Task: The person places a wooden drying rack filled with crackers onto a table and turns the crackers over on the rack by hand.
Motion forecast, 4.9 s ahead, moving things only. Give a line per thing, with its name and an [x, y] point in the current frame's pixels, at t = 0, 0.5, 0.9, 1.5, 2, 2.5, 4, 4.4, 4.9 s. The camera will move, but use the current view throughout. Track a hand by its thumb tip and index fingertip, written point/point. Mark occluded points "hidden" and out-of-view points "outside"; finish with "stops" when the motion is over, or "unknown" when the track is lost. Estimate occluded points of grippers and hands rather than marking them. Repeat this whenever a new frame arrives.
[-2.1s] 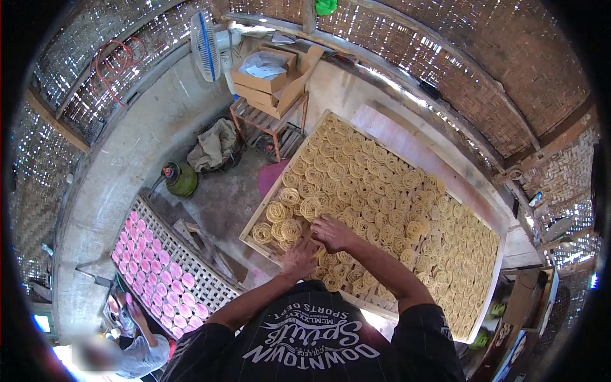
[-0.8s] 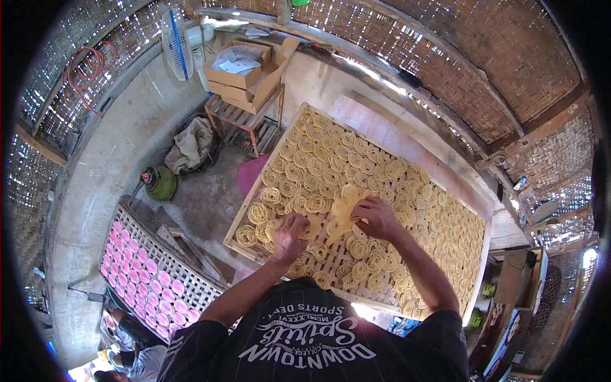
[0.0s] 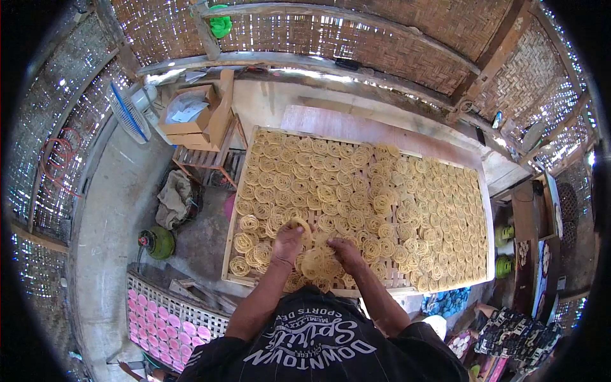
clump of yellow spiral crackers: [321, 261] [325, 256] [320, 251] [322, 242] hidden hidden hidden hidden hidden
left hand: [302, 230]/[305, 222] [313, 247]/[315, 238] [314, 244]/[315, 237] [326, 258]/[320, 239] [285, 257]/[275, 236] [295, 285]/[285, 266] [313, 261]/[312, 237] [307, 249]/[297, 227] [326, 190]/[316, 169]
right hand: [330, 240]/[324, 242] [333, 233]/[328, 237] [334, 227]/[324, 237] [337, 229]/[328, 234] [322, 263]/[320, 249] [316, 265]/[315, 253] [330, 263]/[341, 244] [332, 247]/[339, 230] [349, 154]/[349, 141]

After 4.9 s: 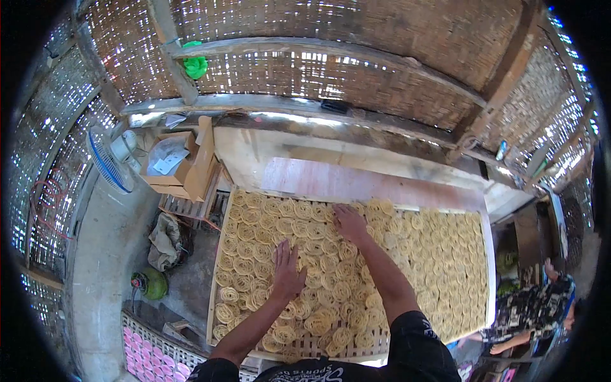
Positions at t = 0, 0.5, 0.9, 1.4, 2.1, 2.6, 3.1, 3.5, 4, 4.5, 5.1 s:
yellow spiral cracker: hidden [320, 211] [320, 212] [338, 225] hidden hidden hidden hidden hidden hidden hidden
yellow spiral cracker: hidden hidden hidden hidden hidden hidden hidden hidden [316, 278] [319, 264] hidden
left hand: [306, 268]/[295, 245] [304, 213]/[300, 198] [305, 215]/[302, 205] [319, 230]/[318, 211] [307, 248]/[299, 234] [310, 236]/[301, 220] [320, 249]/[317, 236] [313, 274]/[304, 261] [316, 281]/[306, 268] [313, 266]/[310, 259] [321, 285]/[321, 270]
right hand: [335, 220]/[335, 204] [328, 218]/[320, 201] [326, 213]/[318, 199] [345, 225]/[339, 218] [335, 244]/[327, 230] [339, 255]/[326, 238] [348, 246]/[342, 233] [331, 265]/[325, 252] [335, 271]/[327, 258] [333, 287]/[328, 275] [334, 282]/[325, 267]

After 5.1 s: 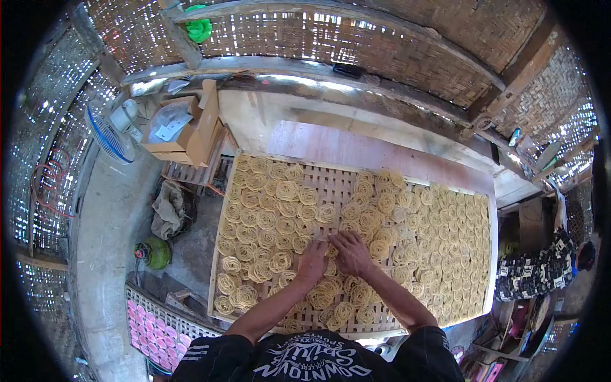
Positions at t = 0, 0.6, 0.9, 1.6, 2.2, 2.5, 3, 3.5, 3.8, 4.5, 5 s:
clump of yellow spiral crackers: hidden hidden hidden hidden hidden [252, 168] [256, 174] [268, 183] hidden hidden hidden
left hand: [326, 257]/[326, 241] [324, 273]/[325, 256] [324, 271]/[323, 251] [324, 250]/[328, 238] [291, 192]/[285, 181] [241, 173]/[240, 162] [248, 174]/[246, 167] [253, 187]/[252, 172] [252, 183]/[254, 175] [291, 232]/[293, 225] [310, 244]/[322, 229]
right hand: [339, 254]/[332, 238] [316, 204]/[319, 185] [336, 181]/[355, 166] [383, 177]/[398, 166] [329, 181]/[332, 167] [259, 174]/[255, 157] [268, 170]/[263, 163] [280, 179]/[269, 169] [288, 178]/[285, 170] [301, 182]/[294, 173] [297, 196]/[287, 183]

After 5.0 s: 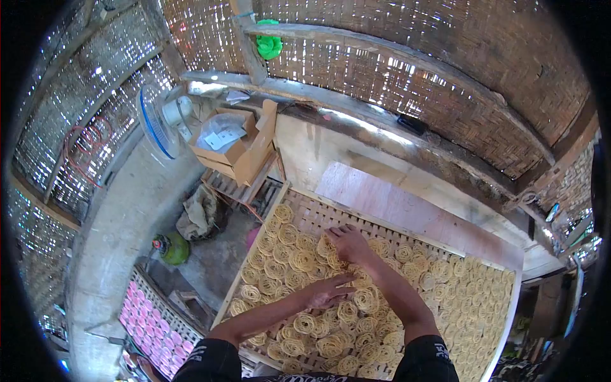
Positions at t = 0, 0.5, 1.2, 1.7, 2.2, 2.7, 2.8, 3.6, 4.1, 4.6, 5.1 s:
left hand: [337, 296]/[353, 285] [301, 240]/[303, 233] [308, 249]/[312, 239] [320, 256]/[327, 247] [311, 258]/[318, 240] [283, 219]/[285, 202] [283, 215]/[285, 204] [270, 230]/[270, 222] [261, 213]/[259, 207] [266, 220]/[262, 218] [269, 242]/[273, 233]
right hand: [336, 245]/[329, 229] [333, 240]/[328, 226] [342, 240]/[343, 233] [361, 258]/[357, 247] [346, 269]/[337, 253] [353, 268]/[352, 256] [357, 259]/[359, 251] [288, 242]/[281, 223] [290, 244]/[280, 230] [288, 234]/[282, 229] [312, 244]/[308, 233]

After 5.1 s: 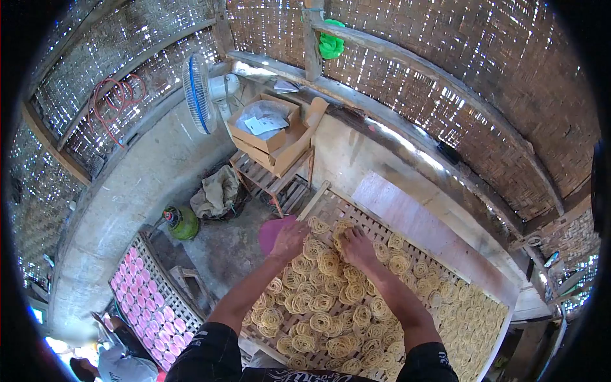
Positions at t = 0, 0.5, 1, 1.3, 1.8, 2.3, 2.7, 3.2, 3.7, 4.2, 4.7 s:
clump of yellow spiral crackers: hidden hidden hidden hidden hidden hidden hidden hidden [345, 278] [347, 271] [352, 291]
left hand: [302, 237]/[309, 229] [299, 238]/[303, 231] [300, 249]/[307, 240] [286, 256]/[291, 241] [291, 250]/[296, 243] [290, 280]/[293, 269] [291, 278]/[295, 266] [305, 290]/[306, 283] [302, 295]/[307, 285] [313, 283]/[315, 266] [349, 282]/[349, 277]
right hand: [343, 246]/[342, 235] [316, 254]/[318, 240] [332, 248]/[332, 240] [306, 266]/[305, 251] [305, 264]/[308, 255] [316, 282]/[311, 272] [330, 269]/[331, 260] [324, 284]/[343, 274] [347, 278]/[354, 274] [362, 273]/[364, 267] [368, 290]/[367, 287]

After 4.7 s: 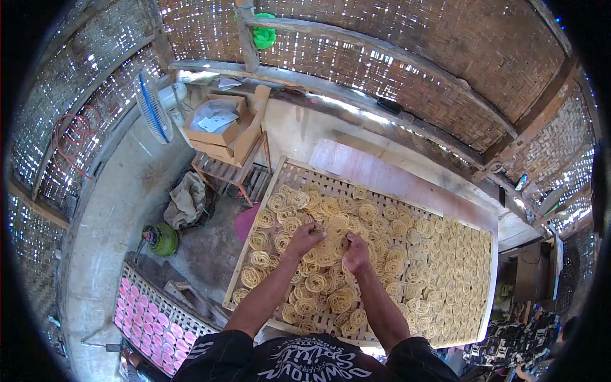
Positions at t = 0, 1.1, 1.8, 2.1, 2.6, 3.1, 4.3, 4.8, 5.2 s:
clump of yellow spiral crackers: [331, 241] [355, 240] hidden hidden hidden hidden hidden hidden hidden
yellow spiral cracker: hidden [311, 251] [311, 229] hidden hidden hidden hidden hidden hidden
left hand: [326, 233]/[325, 230] [309, 242]/[299, 233] [311, 219]/[307, 213] [271, 241]/[264, 225] [259, 243]/[256, 228] [265, 242]/[267, 238] [331, 331]/[340, 311] [389, 308]/[393, 288] [384, 318]/[386, 298]
right hand: [345, 235]/[343, 232] [359, 236]/[355, 237] [338, 255]/[347, 245] [315, 249]/[324, 240] [312, 256]/[321, 249] [312, 262]/[303, 254] [376, 311]/[398, 307] [423, 305]/[440, 297] [400, 308]/[415, 290]

